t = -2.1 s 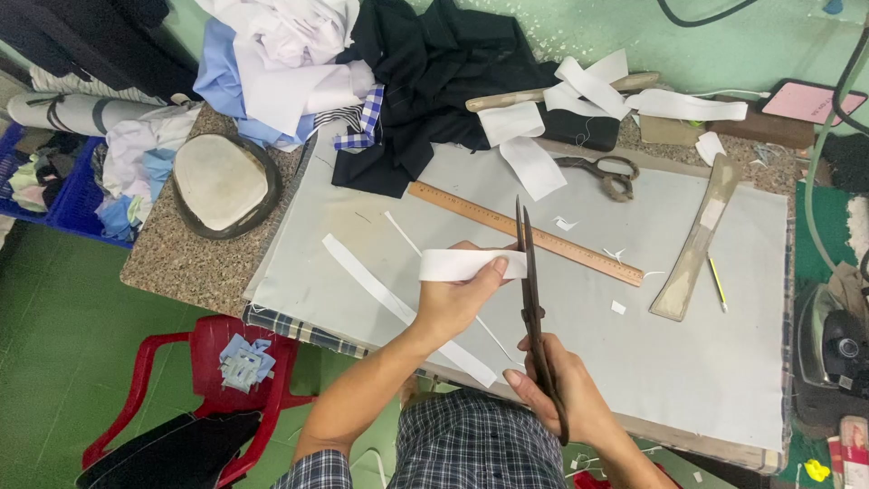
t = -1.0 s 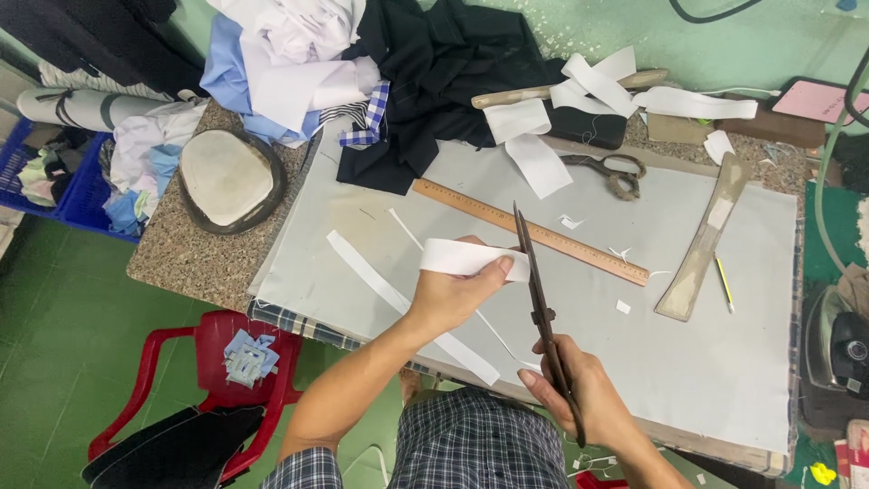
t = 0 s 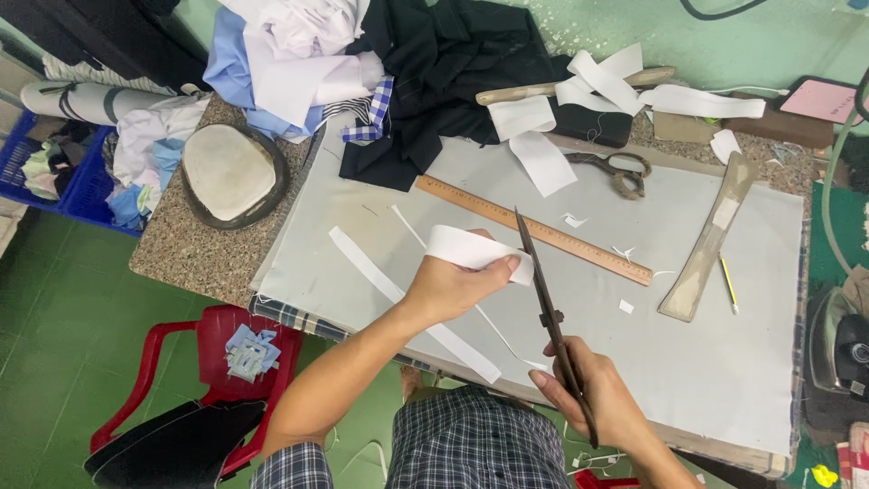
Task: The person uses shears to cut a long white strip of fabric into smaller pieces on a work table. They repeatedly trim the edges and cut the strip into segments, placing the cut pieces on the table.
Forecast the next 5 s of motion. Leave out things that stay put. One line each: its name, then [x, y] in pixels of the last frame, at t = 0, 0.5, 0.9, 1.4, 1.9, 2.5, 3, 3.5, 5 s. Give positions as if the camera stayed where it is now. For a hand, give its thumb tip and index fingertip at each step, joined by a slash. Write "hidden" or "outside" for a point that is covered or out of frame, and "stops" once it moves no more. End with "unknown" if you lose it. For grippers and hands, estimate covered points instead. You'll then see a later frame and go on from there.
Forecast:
large dark tailor's shears: [550, 321] [552, 322] [554, 325] [556, 328] [556, 330] [557, 332] [557, 334] [574, 314] [522, 329]
folded white fabric strip: [478, 251] [479, 250] [480, 250] [480, 249] [481, 248] [482, 248] [482, 249] [481, 263] [457, 247]
left hand: [513, 261]/[499, 270] [515, 261]/[494, 276] [516, 265]/[493, 276] [517, 266]/[491, 278] [513, 269]/[493, 275] [512, 271]/[502, 281] [511, 276]/[496, 283] [516, 273]/[512, 280] [487, 249]/[484, 239]
right hand: [536, 373]/[544, 361] [540, 375]/[548, 363] [542, 379]/[552, 367] [545, 381]/[555, 370] [548, 383]/[558, 373] [552, 385]/[559, 374] [552, 387]/[562, 379] [550, 374]/[558, 354] [510, 401]/[506, 368]

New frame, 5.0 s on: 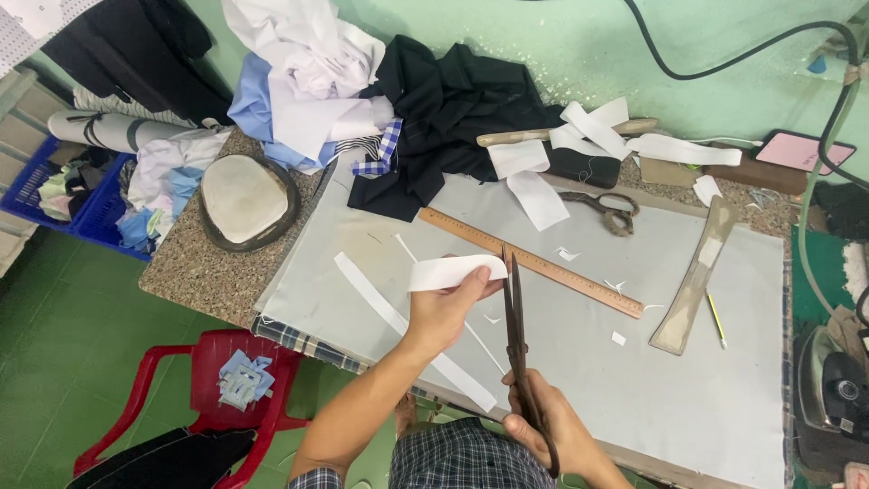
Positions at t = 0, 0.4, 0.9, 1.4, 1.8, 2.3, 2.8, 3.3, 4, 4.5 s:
right hand: [504, 418]/[502, 389] [503, 407]/[509, 387] [504, 403]/[511, 384] [507, 408]/[510, 384] [505, 407]/[513, 388] [508, 408]/[516, 392] stops

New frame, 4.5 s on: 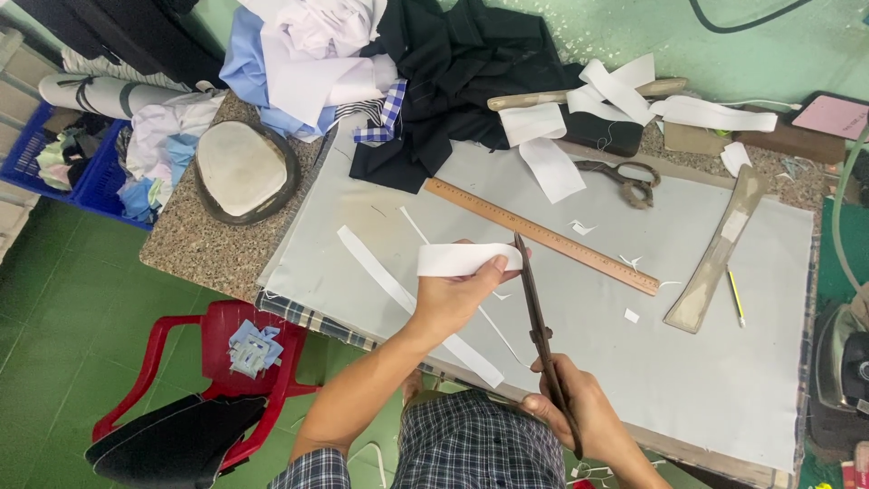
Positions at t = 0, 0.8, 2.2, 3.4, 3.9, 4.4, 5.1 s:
large dark tailor's shears: [540, 337] [558, 329] [614, 281] [531, 332] [528, 329] [528, 329] [540, 326]
folded white fabric strip: [468, 258] [476, 264] [564, 337] [522, 256] [520, 255] [516, 254] [537, 273]
left hand: [502, 260]/[496, 259] [510, 269]/[505, 270] [551, 345]/[551, 343] [510, 249]/[511, 261] [507, 248]/[506, 265] [504, 250]/[505, 258] [525, 273]/[523, 286]
right hand: [525, 397]/[532, 374] [537, 393]/[546, 366] [579, 368]/[571, 298] [514, 397]/[511, 366] [515, 388]/[512, 362] [515, 385]/[513, 366] [521, 401]/[513, 357]

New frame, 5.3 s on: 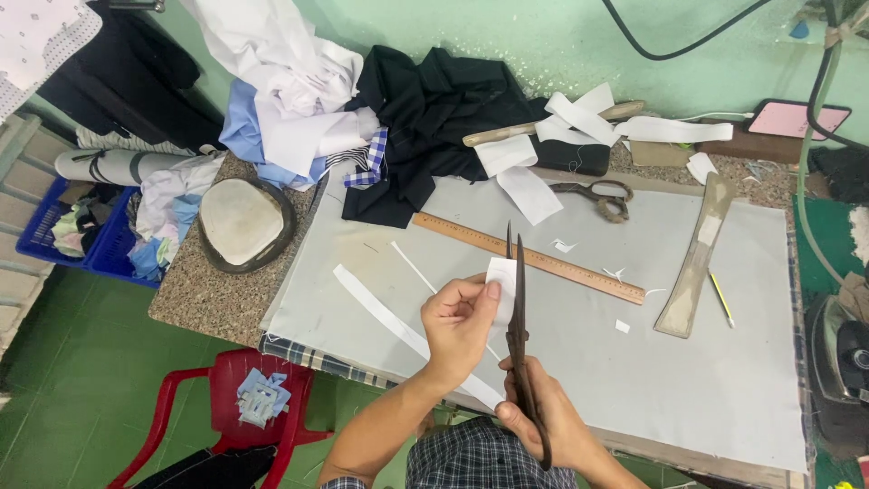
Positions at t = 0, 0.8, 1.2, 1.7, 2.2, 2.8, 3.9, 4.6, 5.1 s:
folded white fabric strip: [504, 288] [502, 291] [503, 292] [501, 291] [501, 292] [504, 293] [501, 296] [497, 299] [495, 303]

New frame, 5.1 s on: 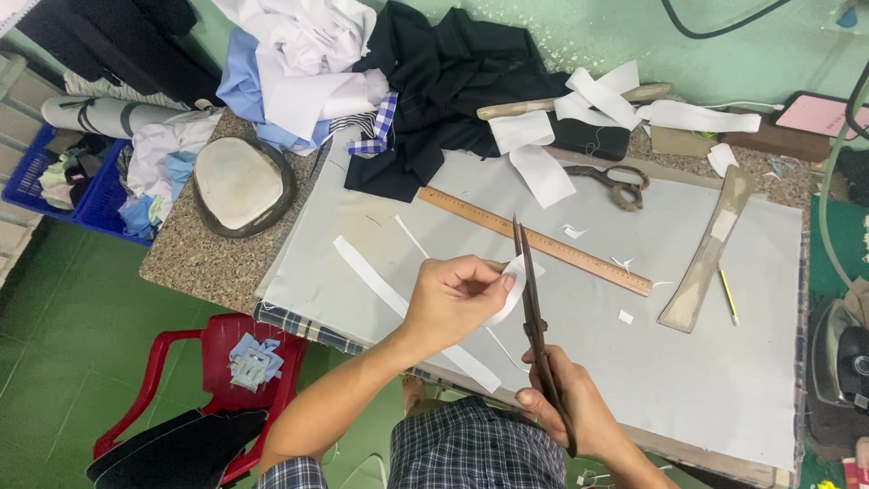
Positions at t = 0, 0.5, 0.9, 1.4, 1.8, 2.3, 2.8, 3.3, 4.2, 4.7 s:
large dark tailor's shears: [534, 327] [535, 329] [534, 330] [531, 330] [530, 330] [529, 331] [612, 289] [648, 338] [735, 380] [524, 147]
folded white fabric strip: [512, 289] [508, 294] [500, 297] [492, 298] [487, 297] [482, 299] [487, 302] [467, 350] [709, 465] [510, 244]
left hand: [510, 282]/[502, 295] [510, 282]/[498, 300] [505, 283]/[496, 295] [502, 281]/[488, 293] [497, 282]/[484, 292] [493, 282]/[480, 293] [496, 284]/[504, 289] [493, 295]/[502, 291] [690, 482]/[712, 418] [561, 394]/[570, 403]
right hand: [519, 392]/[522, 366] [520, 394]/[525, 368] [519, 392]/[524, 367] [520, 393]/[524, 369] [519, 393]/[522, 371] [519, 394]/[522, 373] [539, 345]/[574, 313] [564, 365]/[601, 351] [718, 459]/[732, 421] [522, 191]/[541, 175]

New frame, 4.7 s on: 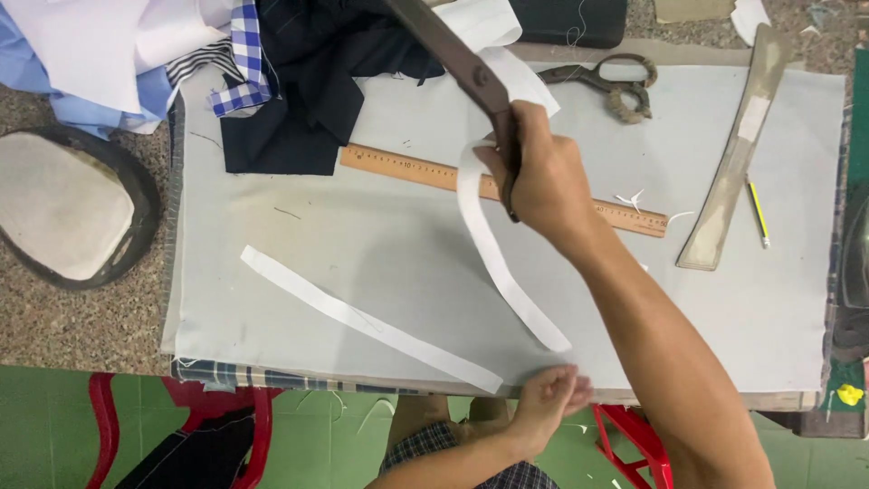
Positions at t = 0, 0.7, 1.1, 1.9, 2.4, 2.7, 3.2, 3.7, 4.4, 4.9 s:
large dark tailor's shears: [478, 79] [569, 318] [587, 314] [610, 440] [584, 424] [579, 418] [582, 414] [587, 412] stops
folded white fabric strip: [486, 244] [502, 284] stops
left hand: [575, 380]/[585, 386] [513, 365]/[518, 329] [533, 379]/[531, 328] stops
right hand: [489, 155]/[514, 123] [547, 363]/[565, 342] [569, 362]/[583, 353] outside/[615, 477] [592, 467]/[577, 447] [584, 459]/[572, 441] [586, 457]/[578, 448] [597, 460]/[583, 443] [589, 455]/[583, 437] [596, 456]/[589, 440]

